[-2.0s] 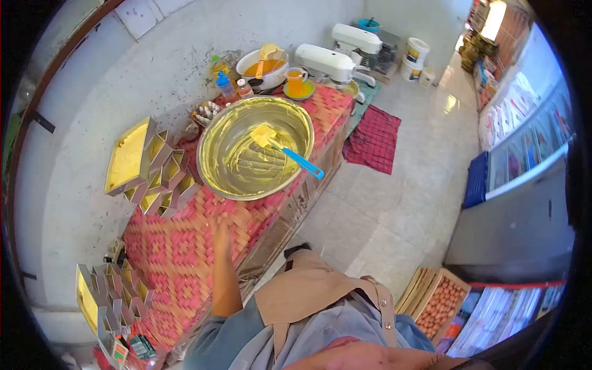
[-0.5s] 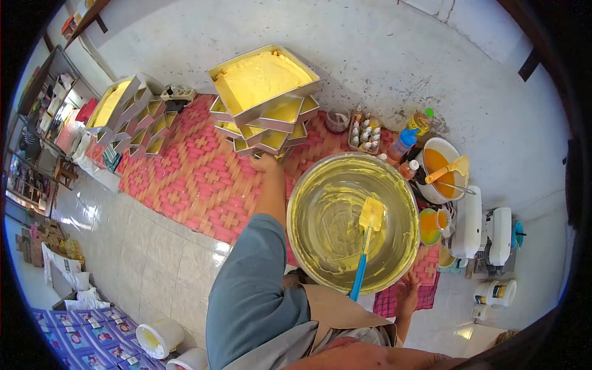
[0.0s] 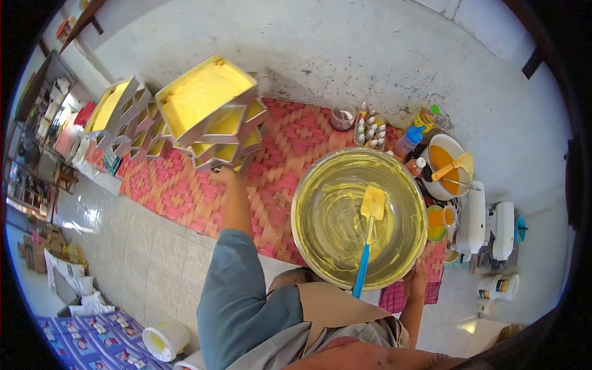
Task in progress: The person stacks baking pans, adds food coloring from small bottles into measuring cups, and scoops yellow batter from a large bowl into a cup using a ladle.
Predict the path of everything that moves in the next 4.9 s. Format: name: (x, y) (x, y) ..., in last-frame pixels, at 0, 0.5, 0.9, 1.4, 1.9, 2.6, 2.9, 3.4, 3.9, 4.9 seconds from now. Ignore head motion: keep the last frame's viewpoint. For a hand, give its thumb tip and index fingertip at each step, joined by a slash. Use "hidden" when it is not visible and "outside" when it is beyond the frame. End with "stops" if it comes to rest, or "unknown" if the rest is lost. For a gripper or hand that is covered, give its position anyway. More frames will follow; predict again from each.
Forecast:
large steel mixing bowl: (359, 218) (359, 218) (359, 218) (359, 218) (359, 218) (359, 218) (305, 184) stops
stack of batter-filled baking pans: (211, 113) (190, 108) stops
clear plastic cup: (342, 117) (342, 117) (342, 117) (342, 119) (370, 173) (364, 249) (369, 242) stops
left hand: (223, 162)/(212, 158) (198, 147)/(191, 148) (192, 163)/(195, 161) (200, 266)/(193, 262) (336, 224)/(329, 198) (353, 244)/(362, 247) (292, 248)/(296, 242) (254, 226)/(250, 214) (247, 233)/(251, 220) (409, 290)/(410, 288)
right hand: (421, 260)/(414, 250) (394, 200)/(387, 197) (367, 148)/(365, 144) (354, 126)/(351, 121) (396, 183)/(388, 182) (396, 187)/(393, 178) (384, 170)/(387, 154) (361, 179)/(350, 173) (381, 187)/(370, 181) (415, 306)/(416, 304)

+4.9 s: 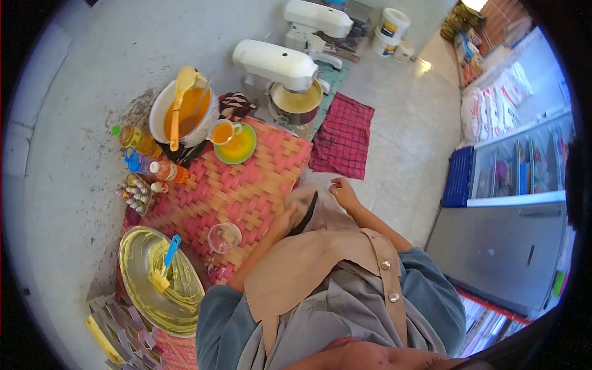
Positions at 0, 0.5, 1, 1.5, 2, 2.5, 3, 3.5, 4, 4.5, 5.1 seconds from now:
clear plastic cup: (224, 238) (224, 238) (224, 238) (224, 238) (224, 238) (224, 238) (224, 238) (227, 218) (263, 143) (261, 123) (235, 121)
left hand: (294, 204)/(295, 197) (337, 220)/(344, 203) (310, 207)/(306, 209) (294, 209)/(295, 212) (255, 226)/(268, 226) (264, 254)/(267, 255) (251, 281)/(237, 274) (244, 219)/(213, 215) (232, 147)/(238, 128) (240, 118)/(249, 113) (221, 121)/(222, 115)
right hand: (329, 186)/(329, 181) (323, 217)/(328, 208) (306, 216)/(308, 207) (297, 216)/(284, 223) (296, 211)/(277, 218) (313, 239)/(315, 234) (320, 234)/(317, 223) (274, 199)/(269, 189) (268, 124)/(256, 116) (273, 129)/(265, 125) (257, 118)/(249, 114)

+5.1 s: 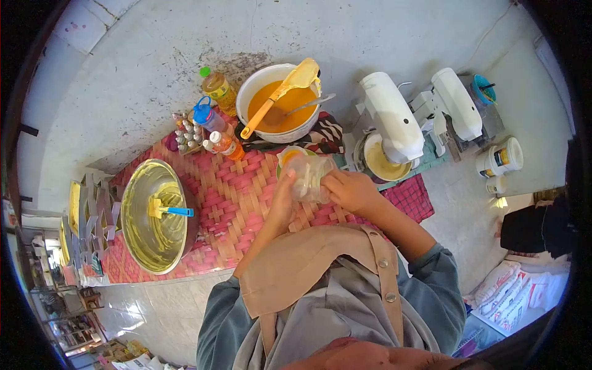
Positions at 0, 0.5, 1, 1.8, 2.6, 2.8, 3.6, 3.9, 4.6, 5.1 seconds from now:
clear plastic cup: (310, 179) (324, 183) (325, 189) (317, 181) (331, 196) (328, 195) (308, 176) (300, 183) (237, 218) (154, 138)
left hand: (296, 172)/(305, 159) (314, 175)/(316, 155) (316, 180)/(318, 162) (296, 174)/(306, 164) (325, 185)/(324, 171) (322, 185)/(322, 171) (285, 174)/(300, 163) (268, 180)/(289, 168) (210, 217)/(234, 207) (179, 246)/(192, 238)
right hand: (329, 193)/(326, 183) (344, 190)/(341, 180) (338, 205)/(336, 201) (409, 169)/(411, 165) (344, 203)/(334, 193) (339, 204)/(330, 193) (383, 170)/(379, 169) (397, 173)/(398, 169) (232, 235)/(208, 194) (152, 150)/(142, 124)

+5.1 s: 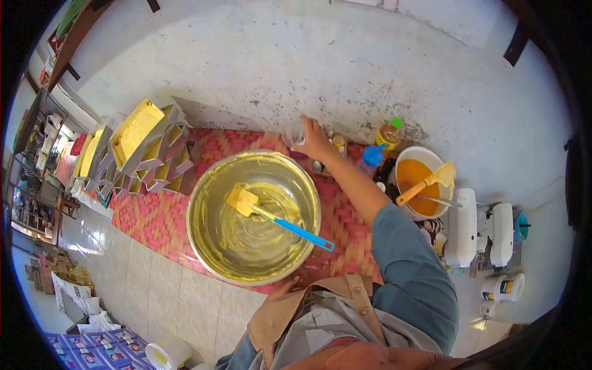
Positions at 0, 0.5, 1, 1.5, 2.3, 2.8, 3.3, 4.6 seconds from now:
small white bottle with red label: (380, 188) (380, 188) (346, 183) (347, 280) (436, 294) (438, 286) (439, 282) (462, 262)
right hand: (296, 149)/(305, 116) (326, 186)/(332, 177) (336, 182)/(351, 177) (342, 285)/(343, 271) (420, 301)/(420, 284) (421, 292)/(417, 277) (427, 289)/(419, 276) (460, 261)/(467, 259)

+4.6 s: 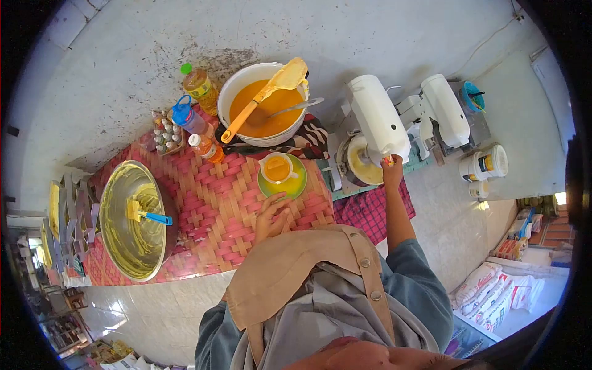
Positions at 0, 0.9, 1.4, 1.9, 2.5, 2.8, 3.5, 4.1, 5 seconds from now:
small white bottle with red label: (388, 161) (388, 157) (334, 167) (281, 205) (261, 209) (214, 192) (188, 158) stops
clear bottle with blue lid: (189, 118) (189, 118) (189, 118) (189, 118) (189, 118) (189, 118) (189, 118) (187, 115) (321, 215)
left hand: (287, 211)/(288, 200) (285, 209)/(286, 199) (289, 202)/(286, 183) (263, 205)/(263, 198) (262, 216)/(248, 204) (220, 195)/(211, 190) (193, 159)/(182, 154) (189, 116)/(162, 108) (317, 211)/(317, 202)
right hand: (382, 161)/(392, 156) (379, 156)/(388, 152) (347, 160)/(325, 159) (291, 201)/(278, 200) (265, 212)/(261, 202) (276, 227)/(268, 219) (290, 219)/(281, 209) (300, 213)/(294, 197) (325, 230)/(326, 196)

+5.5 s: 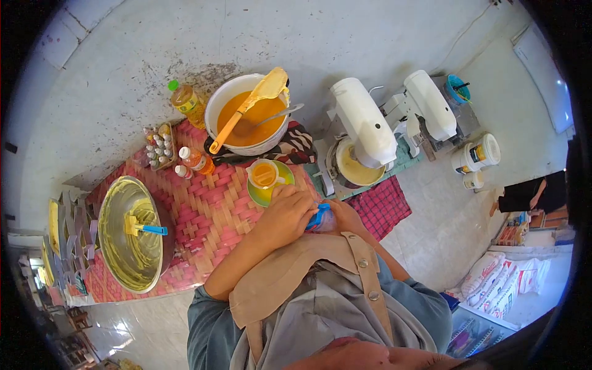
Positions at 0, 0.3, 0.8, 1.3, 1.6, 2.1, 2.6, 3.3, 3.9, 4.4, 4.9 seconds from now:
clear bottle with blue lid: (320, 218) (319, 218) (318, 219) (364, 168) (367, 172) (366, 171) (371, 163) (292, 196) (262, 209) (153, 125) (169, 130)
left hand: (314, 215)/(312, 209) (308, 215)/(307, 208) (303, 217)/(300, 201) (259, 211)/(247, 189) (245, 216)/(235, 199) (247, 216)/(241, 200) (253, 213)/(247, 196) (282, 213)/(277, 176) (270, 228)/(231, 182) (156, 119)/(121, 115) (169, 127)/(150, 120)
right hand: (321, 231)/(322, 202) (321, 232)/(319, 201) (323, 227)/(324, 200) (361, 191)/(377, 172) (367, 191)/(379, 172) (366, 192)/(378, 177) (359, 180)/(379, 166) (294, 217)/(296, 180) (275, 231)/(262, 186) (316, 175)/(315, 163) (318, 177)/(315, 172)

